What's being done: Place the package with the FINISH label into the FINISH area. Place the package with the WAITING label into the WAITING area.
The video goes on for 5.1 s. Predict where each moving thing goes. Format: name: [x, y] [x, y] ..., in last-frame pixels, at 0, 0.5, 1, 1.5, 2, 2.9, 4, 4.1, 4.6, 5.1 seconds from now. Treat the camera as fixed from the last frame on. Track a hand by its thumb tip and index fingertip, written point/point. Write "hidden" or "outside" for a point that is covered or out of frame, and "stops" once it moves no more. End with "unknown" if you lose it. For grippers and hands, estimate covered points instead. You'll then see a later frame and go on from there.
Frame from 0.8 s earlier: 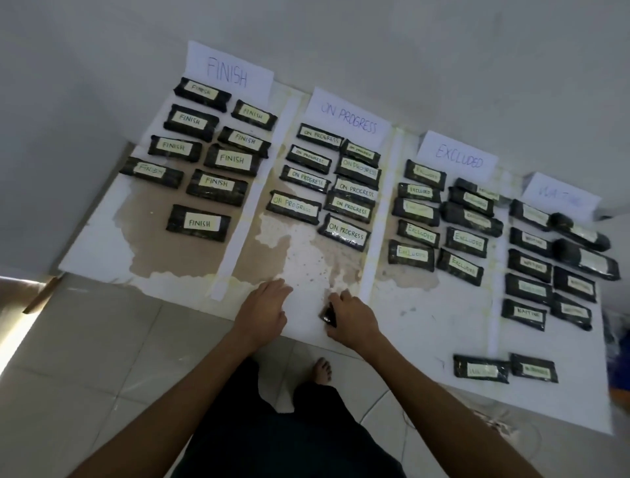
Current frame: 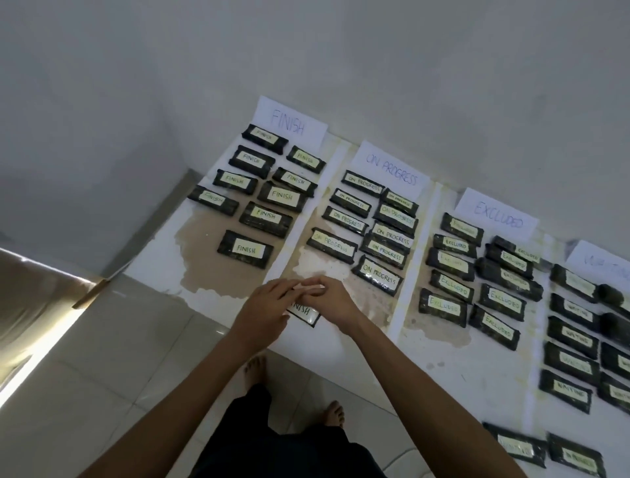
small black package labeled FINISH: [301, 310] [198, 245] [197, 232] stops
black package labeled WAITING: [515, 445] [515, 445] [515, 445] [515, 445] [515, 445] [553, 440] [626, 443] stops
black package labeled ON PROGRESS: [576, 457] [576, 457] [576, 457] [576, 457] [576, 457] [576, 457] [558, 450] [558, 447] [520, 414] [406, 339]
left hand: [284, 319]/[302, 288] [181, 256]/[195, 239] [188, 241]/[197, 222] [261, 278]/[265, 257] [390, 364]/[397, 342] [496, 421]/[501, 399] [515, 429]/[525, 404] [512, 428]/[520, 404] [483, 397]/[478, 373] [361, 335]/[355, 311]
right hand: [297, 298]/[302, 286] [260, 262]/[261, 254] [274, 265]/[273, 256] [320, 294]/[321, 278] [436, 389]/[436, 369] [562, 471]/[556, 437] outside/[578, 449] outside/[578, 448] [541, 442]/[539, 414] [419, 357]/[418, 333]

